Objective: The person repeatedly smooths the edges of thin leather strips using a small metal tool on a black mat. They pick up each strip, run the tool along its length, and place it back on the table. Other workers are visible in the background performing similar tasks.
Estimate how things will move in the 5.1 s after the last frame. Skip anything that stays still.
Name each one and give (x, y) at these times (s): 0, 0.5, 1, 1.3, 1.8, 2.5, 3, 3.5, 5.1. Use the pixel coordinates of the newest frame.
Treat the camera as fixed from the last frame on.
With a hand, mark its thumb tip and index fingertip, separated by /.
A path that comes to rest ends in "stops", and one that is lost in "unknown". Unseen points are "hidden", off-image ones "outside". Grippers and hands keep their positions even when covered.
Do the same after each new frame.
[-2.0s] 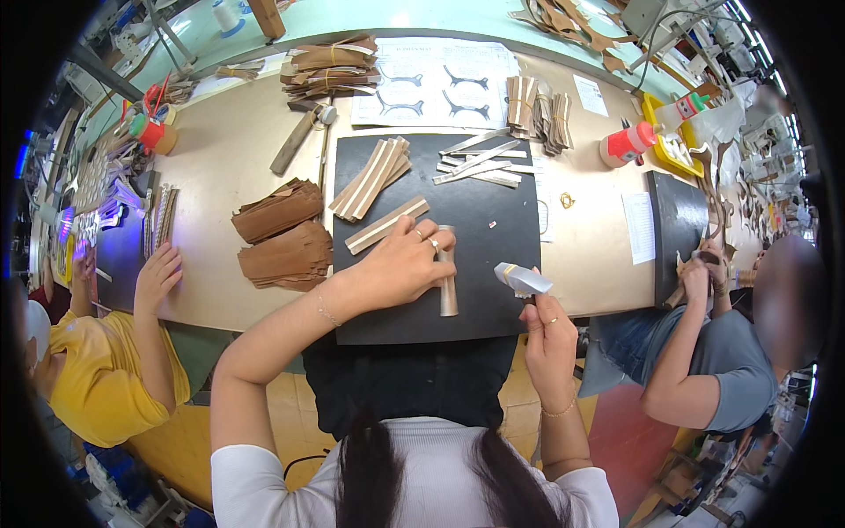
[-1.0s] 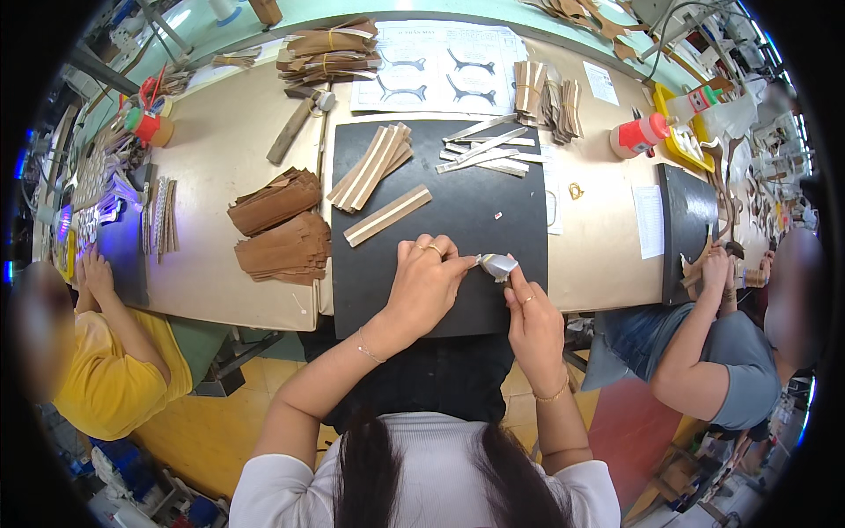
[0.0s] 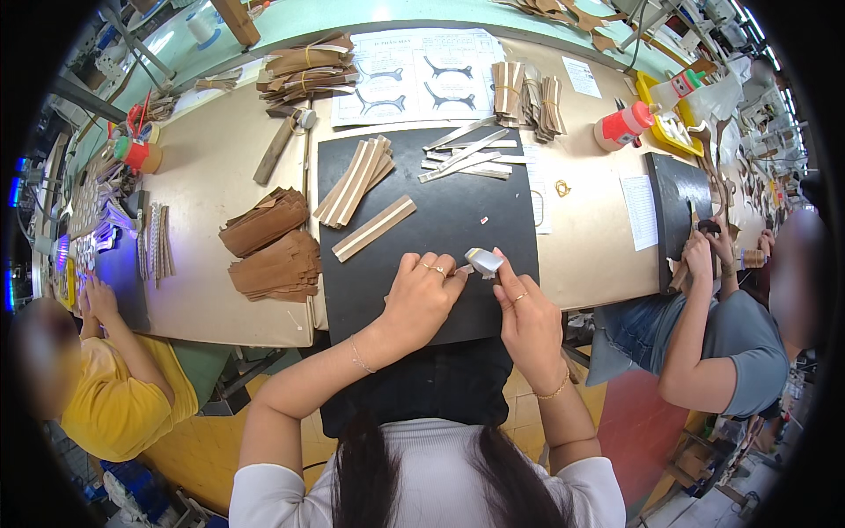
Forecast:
small metal hammer with wooden handle: (486, 264) (487, 264) (489, 256) (481, 262) (485, 253) (477, 259) (478, 260) (474, 262) (458, 272)
tan leather strip with white tape: (438, 279) (434, 283) (445, 275) (438, 278) (447, 271) (441, 273) (439, 276) (438, 278) (454, 271)
left hand: (450, 284)/(465, 272) (451, 284)/(466, 270) (451, 280)/(460, 268) (450, 280)/(461, 268) (453, 274)/(459, 266) (446, 279)/(453, 269) (438, 282)/(446, 278) (432, 286)/(439, 279) (430, 286)/(433, 282)
right hand: (495, 289)/(495, 249) (500, 288)/(499, 248) (501, 280)/(499, 241) (499, 286)/(492, 246) (500, 279)/(498, 238) (492, 283)/(488, 243) (489, 289)/(482, 249) (484, 291)/(479, 249) (479, 293)/(468, 251)

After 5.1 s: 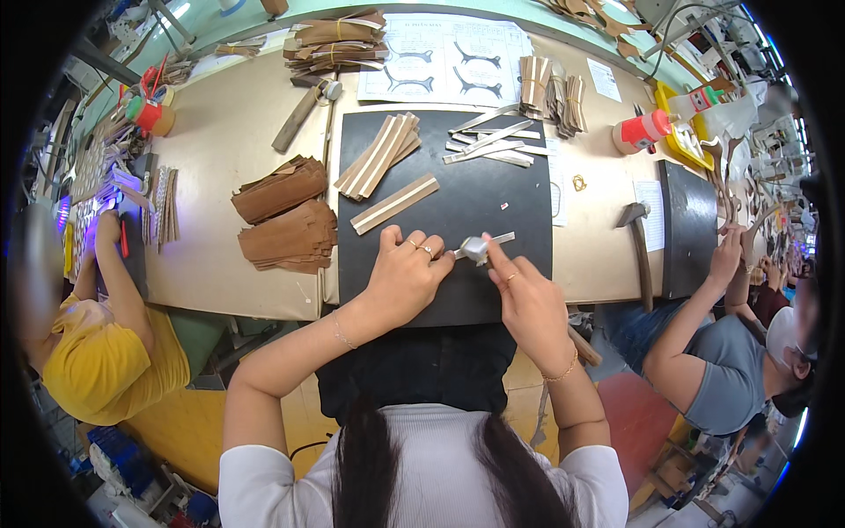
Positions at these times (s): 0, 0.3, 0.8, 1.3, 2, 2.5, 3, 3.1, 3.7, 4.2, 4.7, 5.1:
small metal hammer with wooden handle: (475, 249) (479, 245) (488, 241) (460, 250) (455, 249) (445, 252) (516, 260) (513, 264) (495, 267) (504, 243) (505, 247) (508, 249)
tan leather strip with white tape: (469, 249) (474, 242) (474, 242) (475, 243) (475, 243) (476, 243) (477, 236) (484, 207) hidden hidden hidden hidden
tan leather strip with white tape: (395, 205) (395, 205) (395, 205) (395, 205) (395, 205) (395, 205) (395, 205) (395, 205) (397, 200) (447, 248) (470, 306) (470, 306)
left hand: (444, 263)/(448, 259) (444, 257)/(448, 251) (439, 261)/(444, 253) (435, 263)/(438, 257) (427, 273)/(434, 261) (426, 277)/(428, 263) (462, 240)/(457, 232) (465, 217)/(460, 211) (412, 192)/(407, 174) (462, 242)/(469, 223) unknown
right hand: (493, 273)/(488, 230) (492, 269)/(486, 229) (490, 270)/(486, 227) (479, 274)/(472, 233) (471, 275)/(463, 235) (465, 274)/(453, 235) (522, 282)/(523, 248) (518, 287)/(520, 254) (505, 286)/(506, 255) (511, 266)/(515, 231) (510, 270)/(513, 242) (513, 273)/(517, 242)

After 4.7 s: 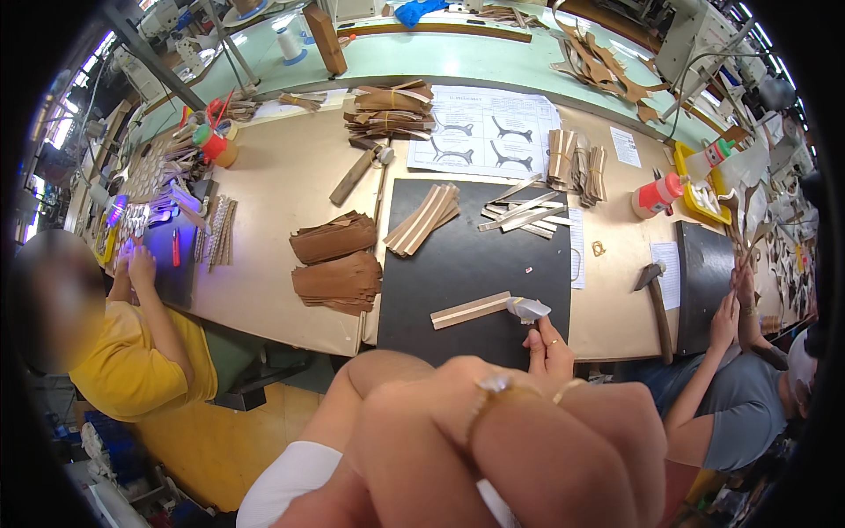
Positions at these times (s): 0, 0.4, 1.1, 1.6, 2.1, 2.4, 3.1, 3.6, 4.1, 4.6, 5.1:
small metal hammer with wooden handle: (528, 310) (530, 312) (526, 313) (526, 311) (544, 306) (544, 310) (526, 303) (522, 289) (520, 288) (520, 289) (506, 298)
left hand: outside outside outside (242, 475)/outside (494, 303)/(490, 278) (492, 305)/(492, 291) (498, 307)/(502, 299) (495, 310)/(501, 301) (489, 310)/(498, 301) (483, 311)/(490, 303) (477, 313)/(484, 306)
right hand: (531, 331)/(535, 306) (534, 333)/(539, 306) (529, 333)/(533, 307) (529, 329)/(534, 300) (532, 331)/(550, 299) (539, 330)/(549, 311) (530, 325)/(536, 294) (527, 313)/(532, 281) (526, 313)/(532, 280) (520, 316)/(525, 282) (513, 325)/(517, 289)

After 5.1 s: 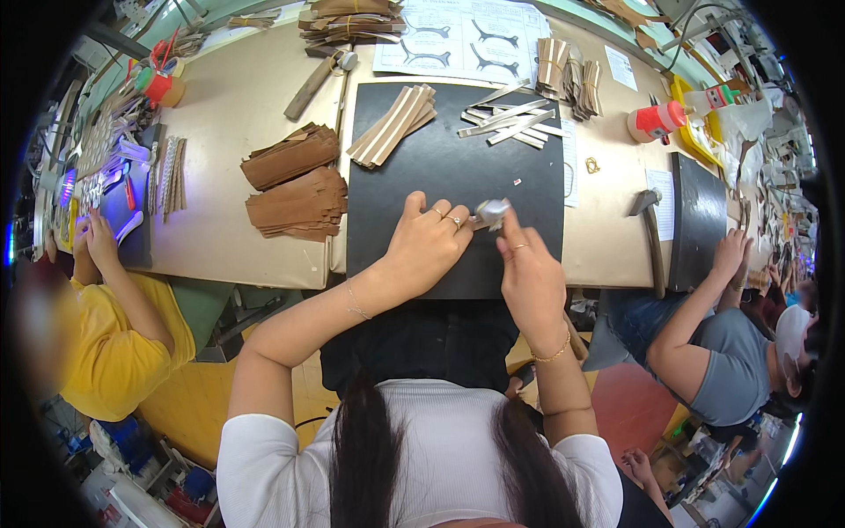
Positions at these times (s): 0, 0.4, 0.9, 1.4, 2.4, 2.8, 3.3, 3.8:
small metal hammer with wooden handle: (492, 214) (485, 215) (481, 226) (479, 226) (465, 221) (457, 225) (449, 224) (436, 241)
left hand: (459, 232)/(467, 224) (453, 234)/(461, 225) (445, 235)/(452, 229) (437, 239)/(443, 231) (428, 249)/(437, 239) (425, 253)/(434, 240) (419, 254)/(426, 245) (415, 256)/(417, 252)
right hand: (501, 245)/(505, 204) (496, 246)/(498, 203) (491, 250)/(490, 210) (489, 251)/(488, 208) (475, 253)/(472, 210) (470, 256)/(465, 213) (459, 256)/(454, 211) (453, 265)/(444, 222)

